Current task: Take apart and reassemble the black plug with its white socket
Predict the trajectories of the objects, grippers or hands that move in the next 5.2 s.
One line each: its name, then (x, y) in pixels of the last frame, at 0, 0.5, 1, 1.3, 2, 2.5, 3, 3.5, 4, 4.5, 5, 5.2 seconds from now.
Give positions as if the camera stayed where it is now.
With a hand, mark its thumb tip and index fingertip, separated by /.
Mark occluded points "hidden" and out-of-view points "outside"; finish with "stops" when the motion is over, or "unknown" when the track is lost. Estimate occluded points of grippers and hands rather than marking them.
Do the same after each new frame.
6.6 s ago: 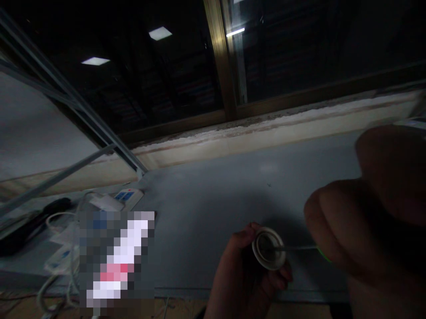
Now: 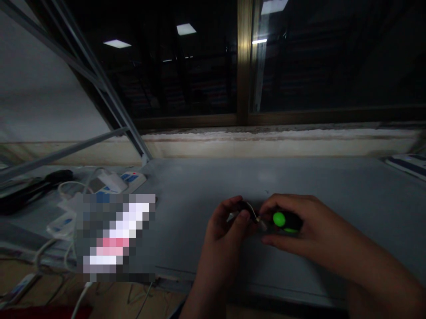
green and black screwdriver: (285, 222) (283, 221) (292, 221) (296, 226) (297, 206) (290, 209) (289, 209) (307, 203) (277, 220) (277, 221) (310, 203) (308, 203)
black plug housing half: (242, 210) (241, 209) (243, 212) (241, 215) (196, 214) (195, 222) stops
black plug housing half: (252, 215) (253, 214) (256, 212) (257, 216) (276, 218) (268, 209) (266, 207) (283, 208) stops
metal plug prong with wire: (258, 220) (262, 219) (264, 213) (260, 210) hidden hidden hidden hidden hidden hidden hidden hidden
left hand: (248, 210)/(241, 201) (247, 210)/(238, 204) (247, 209)/(238, 217) (248, 211)/(237, 213) (210, 213)/(201, 199) (212, 210)/(209, 202) (216, 211)/(215, 204) (214, 211)/(212, 205) (228, 214)/(229, 210) (235, 217)/(238, 212) (262, 235)/(271, 220) (260, 232)/(266, 219)
right hand: (265, 237)/(262, 226) (265, 229)/(259, 226) (271, 221)/(267, 223) (269, 222)/(267, 224) (281, 210)/(280, 208) (280, 217)/(273, 211) (278, 214)/(269, 211) (281, 204)/(288, 200) (274, 224)/(262, 220) (273, 225)/(265, 223) (310, 205)/(295, 192) (308, 205)/(296, 201)

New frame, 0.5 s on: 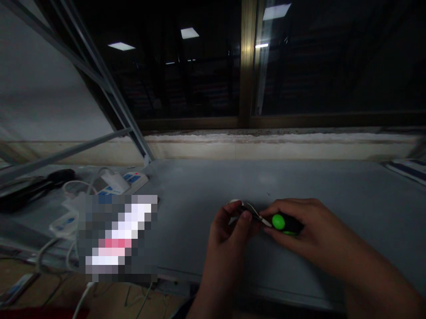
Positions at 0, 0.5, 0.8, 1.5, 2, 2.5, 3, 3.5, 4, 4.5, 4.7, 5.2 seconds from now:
green and black screwdriver: (285, 223) (294, 223) (298, 228) (298, 208) (291, 212) (291, 212) (309, 206) (279, 222) (278, 224) (311, 206) (310, 206) (303, 211)
black plug housing half: (244, 211) (246, 213) (244, 216) (198, 215) (197, 223) stops
black plug housing half: (256, 216) (258, 214) (260, 217) (278, 220) (270, 211) (268, 210) (284, 211) stops
metal plug prong with wire: (264, 221) (266, 215) (262, 212) hidden hidden hidden hidden hidden hidden hidden hidden hidden
left hand: (249, 212)/(240, 205) (250, 211)/(240, 219) (251, 212)/(240, 215) (212, 214)/(203, 200) (215, 211)/(212, 204) (218, 212)/(217, 206) (216, 212)/(214, 206) (230, 216)/(231, 211) (238, 218)/(241, 214) (263, 237)/(273, 223) (261, 234)/(267, 221) (253, 229)/(263, 221)
right hand: (267, 230)/(261, 228) (273, 223)/(269, 225) (271, 224)/(269, 225) (283, 212)/(281, 210) (281, 219)/(274, 213) (279, 217)/(271, 213) (283, 207)/(290, 203) (275, 226)/(263, 223) (274, 227)/(266, 225) (311, 208)/(296, 195) (310, 208)/(297, 204) (287, 209)/(280, 205)

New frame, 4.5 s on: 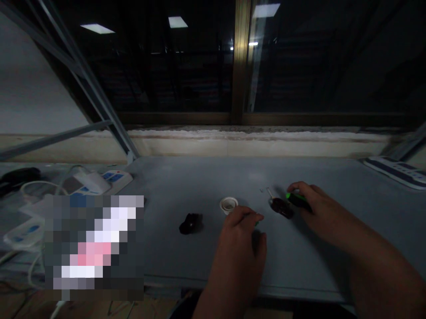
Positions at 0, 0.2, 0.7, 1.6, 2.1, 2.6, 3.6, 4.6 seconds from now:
green and black screwdriver: (301, 202) (299, 202) (294, 207) (321, 217) stops
black plug housing half: (282, 208) (282, 208) (282, 208) (282, 208) (266, 211) (261, 226) (245, 212) (246, 209)
small green circuit board: (256, 225) (254, 224) (249, 222) (252, 216) hidden hidden hidden hidden
left hand: (257, 236)/(267, 220) (255, 233)/(261, 219) (247, 228)/(257, 220) (243, 224)/(250, 213) (248, 228)/(255, 216) (264, 246)/(271, 218) (241, 211)/(244, 200) (255, 220)/(247, 202)
right hand: (301, 205)/(287, 192) (300, 204)/(288, 200) (280, 206)/(273, 202) (262, 218)/(254, 220) (266, 214)/(262, 217) (264, 219)/(260, 222) (268, 214)/(264, 207) (263, 216)/(255, 216)

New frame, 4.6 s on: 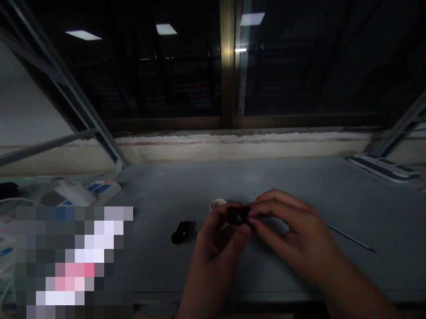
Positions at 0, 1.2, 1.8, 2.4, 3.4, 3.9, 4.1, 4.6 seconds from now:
black plug housing half: (238, 215) (209, 217) (227, 225) (230, 227) (234, 227) (234, 226) (235, 226) (239, 226)
small green circuit board: hidden (239, 231) (242, 215) (240, 222) stops
left hand: (248, 225)/(240, 207) (210, 212)/(201, 208) (234, 225)/(231, 214) (237, 224)/(230, 216) (243, 231)/(237, 213) (238, 228)/(233, 213) (242, 231)/(234, 213) (245, 231)/(235, 217)
right hand: (256, 221)/(249, 221) (243, 235)/(229, 227) (249, 228)/(241, 227) (247, 230)/(242, 225) (245, 225)/(245, 217) (246, 226)/(245, 219) (247, 224)/(244, 219) (246, 221)/(239, 219)

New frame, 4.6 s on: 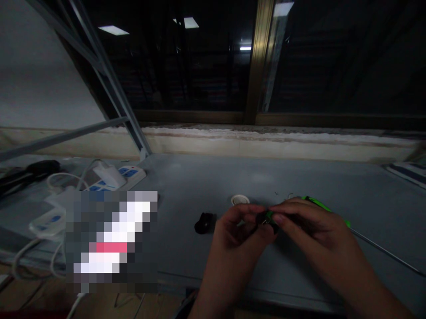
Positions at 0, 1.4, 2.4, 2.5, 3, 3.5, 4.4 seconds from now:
black plug housing half: (266, 222) (231, 220) (246, 229) (247, 229) (245, 231) (244, 231) (248, 234)
small green circuit board: (268, 216) (218, 220) (234, 233) (235, 233) (231, 237) (232, 237) (236, 239)
metal plug prong with wire: hidden hidden (260, 230) (258, 230) (254, 230) (255, 232) (257, 238)
metal plug prong with wire: (291, 197) (291, 197) (291, 197) (291, 197) (291, 197) (288, 201) (279, 225)
left hand: (277, 227)/(264, 212) (226, 216)/(226, 209) (253, 228)/(246, 225) (253, 226)/(245, 224) (258, 234)/(240, 232) (258, 234)/(242, 231) (264, 237)/(259, 226)
right hand: (275, 217)/(267, 214) (308, 219)/(303, 221) (267, 233)/(266, 236) (267, 232)/(263, 237) (267, 241)/(256, 244) (299, 206)/(285, 195) (285, 226)/(284, 227)

